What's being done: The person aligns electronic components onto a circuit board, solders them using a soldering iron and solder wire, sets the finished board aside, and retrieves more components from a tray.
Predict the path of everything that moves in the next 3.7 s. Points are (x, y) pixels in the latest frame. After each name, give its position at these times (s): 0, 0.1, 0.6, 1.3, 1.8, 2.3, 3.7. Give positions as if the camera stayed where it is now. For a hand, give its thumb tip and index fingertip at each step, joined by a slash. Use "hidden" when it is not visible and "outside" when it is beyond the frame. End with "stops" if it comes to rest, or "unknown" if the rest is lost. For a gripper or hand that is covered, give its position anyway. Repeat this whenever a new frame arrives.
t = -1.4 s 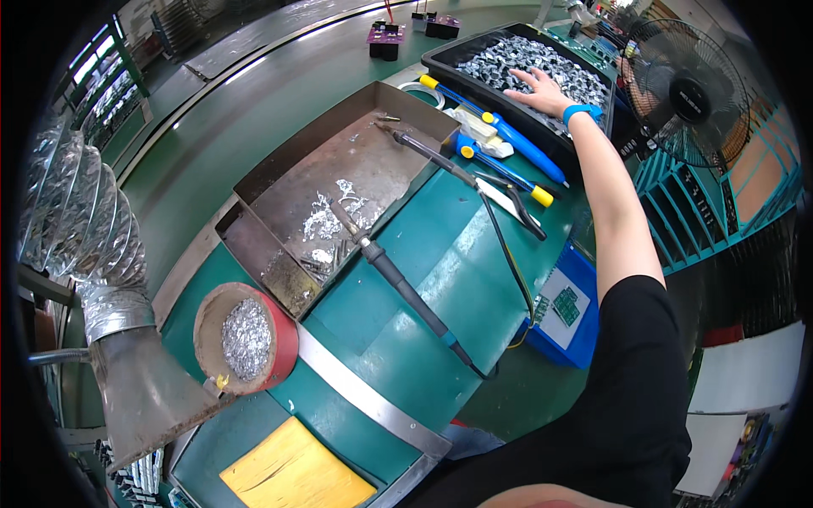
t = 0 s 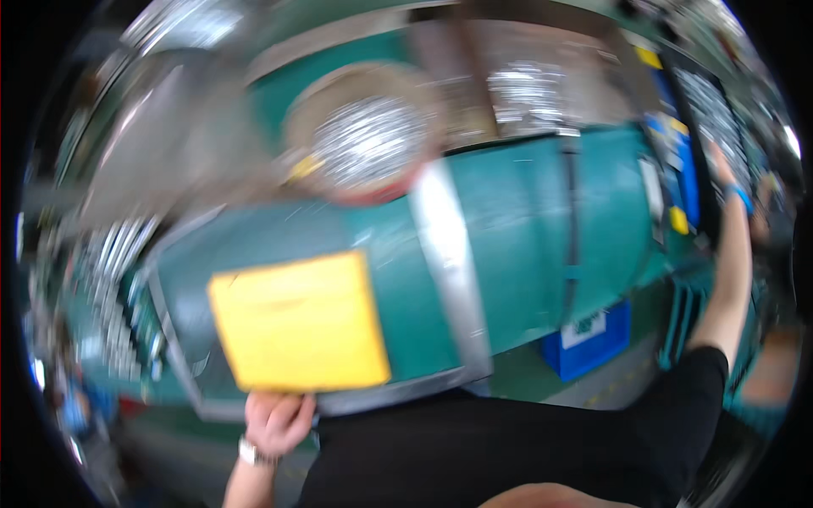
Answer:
yellow rectangular pad: (300, 323) (300, 323) (300, 323) (300, 313) (276, 294) (263, 305) (214, 211)
handful of black and white components: hidden hidden hidden (713, 180) (414, 271) (421, 268) (403, 274)
left hand: (301, 400)/(307, 399) (307, 399)/(315, 400) (316, 388)/(322, 391) (332, 397)/(298, 348) (285, 352)/(247, 325) (271, 362)/(236, 339) (168, 270)/(131, 252)
right hand: (698, 145)/(697, 130) (702, 144)/(703, 132) (732, 151)/(733, 155) (711, 175)/(711, 134) (431, 284)/(396, 266) (446, 281)/(400, 249) (408, 278)/(391, 249)

